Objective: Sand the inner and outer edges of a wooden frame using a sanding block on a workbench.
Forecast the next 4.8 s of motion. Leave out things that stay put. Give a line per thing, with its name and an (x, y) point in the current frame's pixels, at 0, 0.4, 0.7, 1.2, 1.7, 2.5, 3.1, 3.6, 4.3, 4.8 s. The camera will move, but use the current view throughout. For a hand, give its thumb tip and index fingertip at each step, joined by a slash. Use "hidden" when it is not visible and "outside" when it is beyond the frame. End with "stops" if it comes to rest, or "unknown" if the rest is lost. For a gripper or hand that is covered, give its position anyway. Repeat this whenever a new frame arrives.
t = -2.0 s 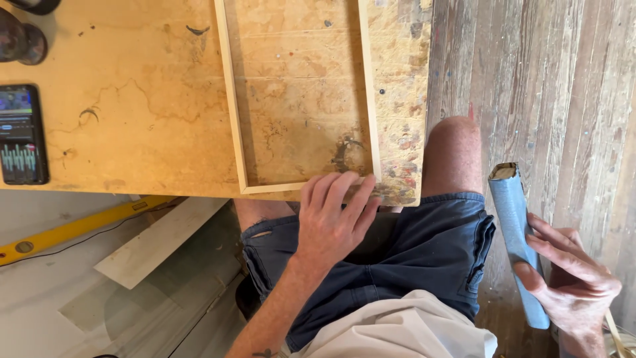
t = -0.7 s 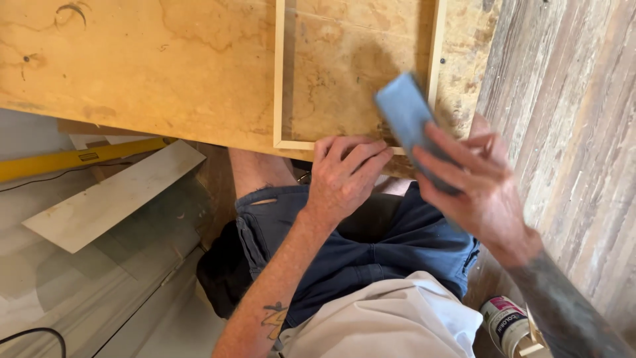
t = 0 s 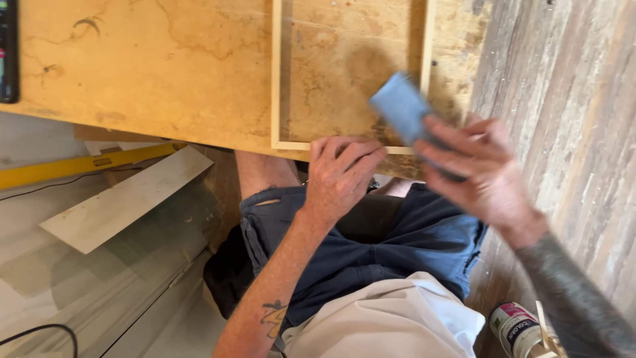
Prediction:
rectangular wooden frame: (353, 22) (350, 17) (356, 19) (355, 22) (358, 11) (332, 59) (323, 56) (313, 54) (307, 49) (309, 54)
blue sanding block: (421, 127) (432, 153) (452, 132) (459, 144) (556, 213) (563, 217) (478, 158) (425, 148) (454, 119) (467, 131)
left hand: (377, 150)/(387, 152) (375, 149)/(383, 150) (378, 153)/(386, 152) (374, 152)/(367, 160) (415, 175)/(422, 165) (299, 143)/(305, 124) (404, 154)/(415, 149) (397, 148)/(396, 150) stops
right hand: (430, 171)/(425, 154) (438, 195)/(431, 171) (447, 185)/(444, 158) (453, 193)/(448, 165) (552, 240)/(576, 215) (588, 243)/(576, 199) (464, 199)/(479, 168) (434, 181)/(432, 156) (450, 171)/(452, 148) (452, 178)/(455, 151)

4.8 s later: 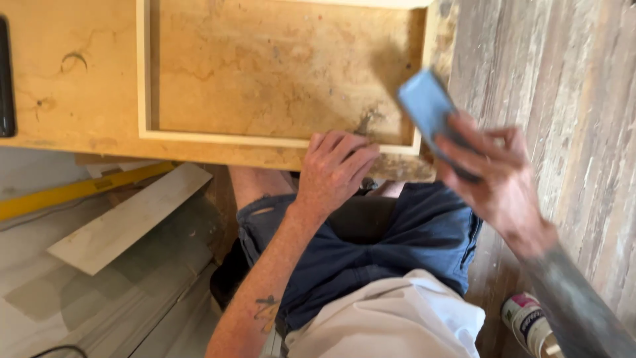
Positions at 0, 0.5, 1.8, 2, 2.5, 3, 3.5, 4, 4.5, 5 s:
blue sanding block: (442, 127) (431, 143) (401, 125) (420, 108) (425, 146) (411, 156) (405, 128) (440, 109) (418, 151) (402, 134)
left hand: (372, 150)/(372, 152) (370, 147)/(372, 151) (373, 149)/(362, 157) stops
right hand: (433, 174)/(432, 148) (423, 178)/(425, 154) (410, 164)/(407, 141) (415, 160)/(415, 135) (422, 178)/(421, 155) (420, 187)/(414, 162) (414, 168)/(412, 143) (428, 163)/(428, 136) (420, 182)/(417, 158) (414, 175)/(409, 152)

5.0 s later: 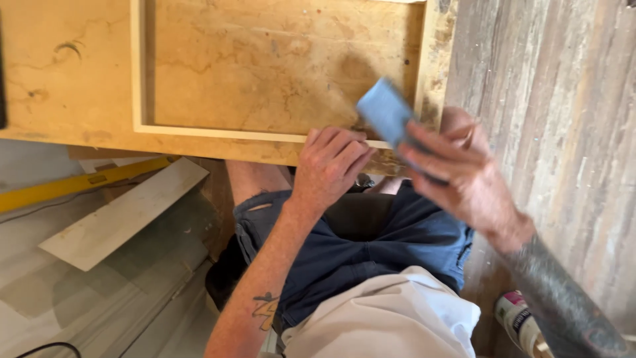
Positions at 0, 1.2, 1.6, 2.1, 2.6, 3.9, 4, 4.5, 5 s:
rectangular wooden frame: (277, 63) (279, 60) (282, 66) (279, 60) (281, 56) (286, 62) (284, 60) (293, 59) (297, 54)
blue sanding block: (403, 131) (405, 138) (435, 149) (399, 129) (438, 110) (413, 139) (426, 175) (512, 224) (513, 227)
left hand: (374, 146)/(361, 154) (374, 146)/(363, 151) (375, 148)/(365, 153) (375, 147)/(365, 150) (366, 143)/(365, 152) (367, 142)/(360, 148) (363, 144)/(358, 145) (406, 176)/(424, 172) (400, 159)/(412, 148)
right hand: (415, 172)/(410, 149) (422, 179)/(425, 144) (432, 184)/(429, 159) (409, 170)/(406, 146) (435, 163)/(435, 135) (424, 182)/(420, 153) (435, 212)/(429, 186) (507, 243)/(527, 218) (518, 244)/(524, 221)

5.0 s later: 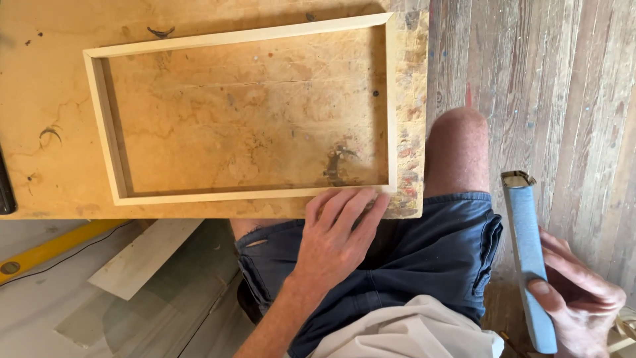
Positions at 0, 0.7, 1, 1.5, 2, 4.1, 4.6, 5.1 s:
rectangular wooden frame: (244, 114) (271, 110) (256, 83) (269, 95) (275, 97) (270, 94) (265, 87) (269, 93)
blue sanding block: (529, 262) (563, 238) (549, 237) (486, 226) (366, 191) (375, 170) (390, 160) (398, 185)
left hand: (374, 208)/(385, 196) (407, 167)/(412, 122) (315, 218)/(329, 198) (357, 209)/(377, 202) (341, 208)/(327, 203) stops
right hand: (535, 283)/(543, 254) (592, 275)/(578, 218) (590, 269)/(571, 227) (508, 263)/(513, 216) (383, 225)/(372, 205) (389, 208)/(378, 197) (421, 200)/(416, 190) (406, 222)/(391, 209)

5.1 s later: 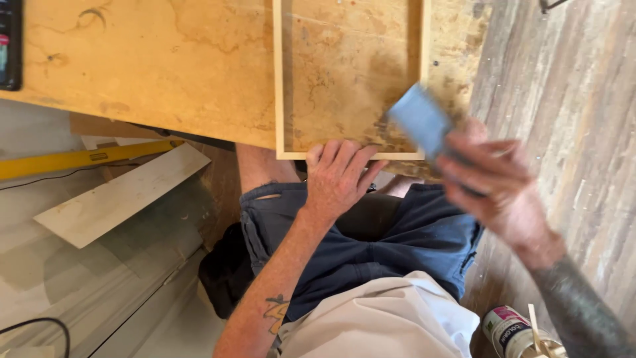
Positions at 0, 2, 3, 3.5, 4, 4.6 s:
blue sanding block: (439, 140) (444, 133) (408, 127) (433, 100) (426, 147) (417, 147)
right hand: (434, 177)/(432, 158) (438, 179)/(437, 153) (414, 168)/(414, 149) (443, 147)/(447, 130) (427, 180)/(427, 159) (423, 178)/(420, 161)

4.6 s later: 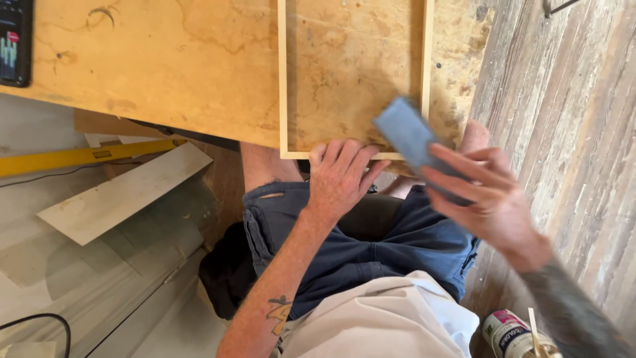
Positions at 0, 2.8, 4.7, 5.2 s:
blue sanding block: (423, 152) (444, 137) (413, 133) (451, 125)
right hand: (429, 183)/(426, 166) (441, 177)/(438, 156) (424, 174)/(423, 148) (490, 165)/(483, 146)

